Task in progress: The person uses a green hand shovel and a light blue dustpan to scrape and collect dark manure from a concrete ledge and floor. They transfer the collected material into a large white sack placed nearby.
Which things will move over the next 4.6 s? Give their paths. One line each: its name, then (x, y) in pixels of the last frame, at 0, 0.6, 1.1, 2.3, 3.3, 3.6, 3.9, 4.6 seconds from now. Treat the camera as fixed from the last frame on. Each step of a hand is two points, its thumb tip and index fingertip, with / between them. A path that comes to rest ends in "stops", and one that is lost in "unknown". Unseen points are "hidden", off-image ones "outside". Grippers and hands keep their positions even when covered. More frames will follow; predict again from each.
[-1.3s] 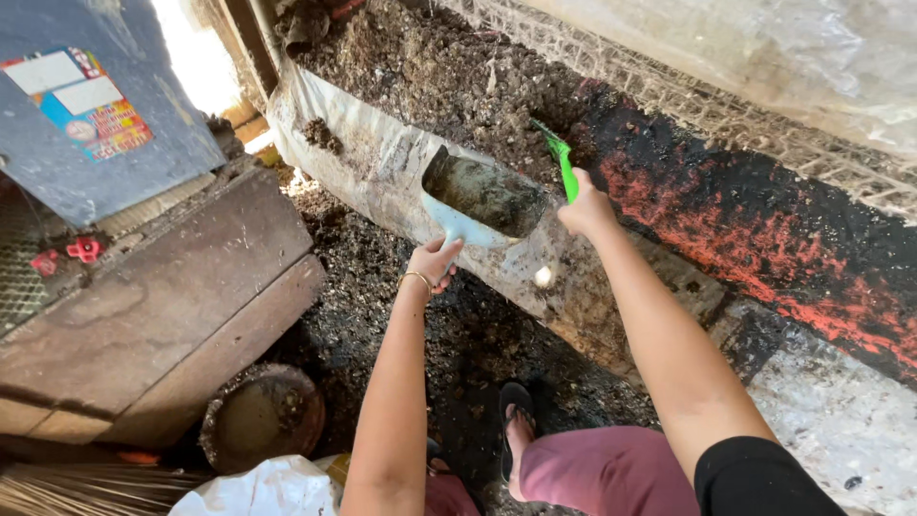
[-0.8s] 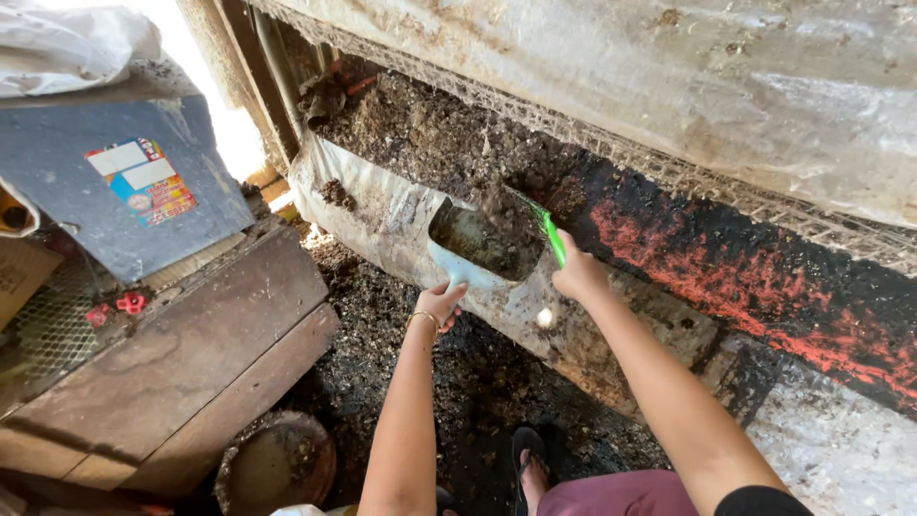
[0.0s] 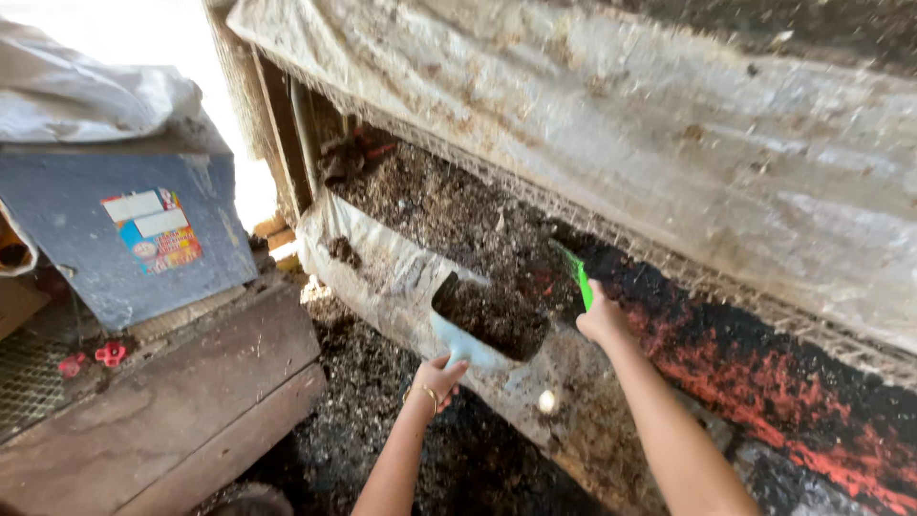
green hand shovel: (579, 271) (571, 287) (557, 291) (549, 277) (557, 277) (537, 289) (582, 279) (492, 305)
light blue dustpan: (483, 324) (485, 323) (485, 322) (466, 318) (464, 312) (463, 311) (462, 314) (456, 320)
left hand: (467, 363)/(454, 357) (466, 364)/(453, 356) (465, 367)/(452, 357) (439, 355)/(427, 349) (440, 358)/(428, 349) (440, 358)/(428, 350) (442, 360)/(430, 352) (440, 366)/(429, 359)
right hand: (586, 318)/(589, 282) (604, 335)/(591, 294) (573, 346)/(571, 305) (569, 317)/(563, 283) (570, 329)/(568, 297) (551, 338)/(549, 304) (592, 329)/(596, 296) (507, 356)/(503, 319)

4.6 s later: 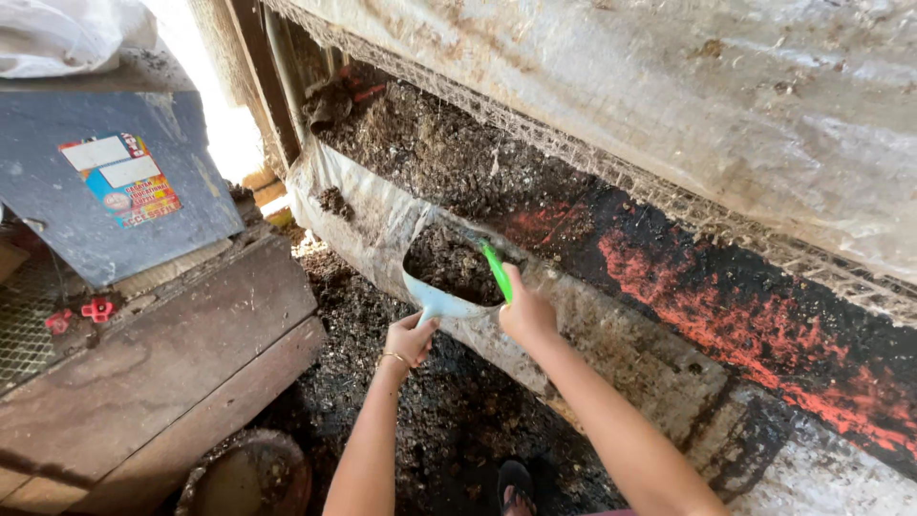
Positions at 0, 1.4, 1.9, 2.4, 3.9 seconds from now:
green hand shovel: (490, 257) (619, 214) (622, 203) (633, 197) (505, 344)
light blue dustpan: (453, 274) (483, 288) (485, 284) (488, 290) (414, 347)
left hand: (438, 321)/(426, 313) (462, 337)/(453, 329) (464, 331)/(457, 321) (466, 339)/(459, 329) (425, 421)/(418, 423)
right hand: (506, 309)/(501, 271) (617, 268)/(628, 238) (629, 240)/(641, 219) (636, 239)/(643, 212) (533, 408)/(536, 366)

